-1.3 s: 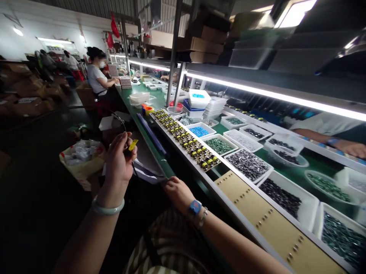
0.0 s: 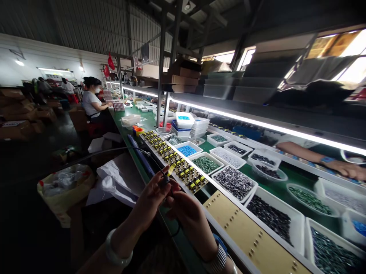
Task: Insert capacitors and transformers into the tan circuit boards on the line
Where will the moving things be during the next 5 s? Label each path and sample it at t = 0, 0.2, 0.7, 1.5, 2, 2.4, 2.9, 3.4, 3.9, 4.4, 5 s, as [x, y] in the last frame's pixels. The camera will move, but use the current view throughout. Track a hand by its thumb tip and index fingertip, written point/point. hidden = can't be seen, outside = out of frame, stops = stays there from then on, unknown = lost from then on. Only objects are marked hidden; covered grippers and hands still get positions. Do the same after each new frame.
black cable with yellow tag: [164, 180] [166, 178] [169, 174] [176, 178] [176, 182] [181, 186] [192, 196] [188, 196] [186, 192] [182, 183] [183, 189]
left hand: [170, 183]/[166, 166] [170, 180]/[165, 164] [172, 179]/[166, 161] [177, 181]/[171, 177] [176, 186]/[173, 186] [179, 191]/[179, 190] [190, 202]/[190, 202] [187, 199]/[184, 200] [187, 195]/[182, 195] [185, 184]/[177, 182] [181, 190]/[181, 186]
right hand: [169, 200]/[167, 198] [168, 202]/[165, 202] [173, 195]/[166, 197] [182, 202]/[171, 196] [184, 203]/[172, 198] [185, 204]/[183, 188] [197, 193]/[193, 201] [194, 194]/[189, 195] [200, 190]/[192, 193] [193, 191]/[189, 201] [192, 196]/[183, 200]

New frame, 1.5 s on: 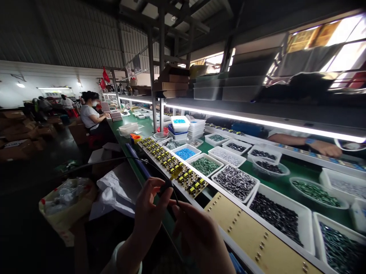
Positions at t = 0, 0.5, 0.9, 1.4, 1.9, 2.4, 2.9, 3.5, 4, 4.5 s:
black cable with yellow tag: [168, 185] [169, 189] [173, 192] [185, 202] [181, 202] [179, 198] [176, 189] [177, 195] [170, 196] [178, 200]
left hand: [170, 187]/[164, 184] [169, 193]/[166, 193] [171, 198]/[171, 197] [184, 208]/[183, 208] [181, 205]/[178, 207] [181, 201]/[176, 202] [178, 190]/[171, 188] [174, 196]/[175, 192] [170, 193]/[172, 188] [166, 191]/[180, 191]
right hand: [174, 209]/[165, 204] [175, 210]/[166, 206] [177, 210]/[176, 194] [188, 198]/[187, 207] [185, 199]/[182, 201] [191, 194]/[185, 198] [185, 197]/[184, 207] [184, 201]/[177, 207] [181, 212]/[181, 223] [193, 210]/[189, 222]

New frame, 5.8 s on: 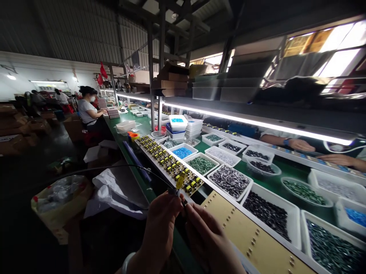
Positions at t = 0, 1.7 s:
black cable with yellow tag: [176, 193] [181, 169]
right hand: [189, 207]/[181, 210] [174, 178]/[179, 175]

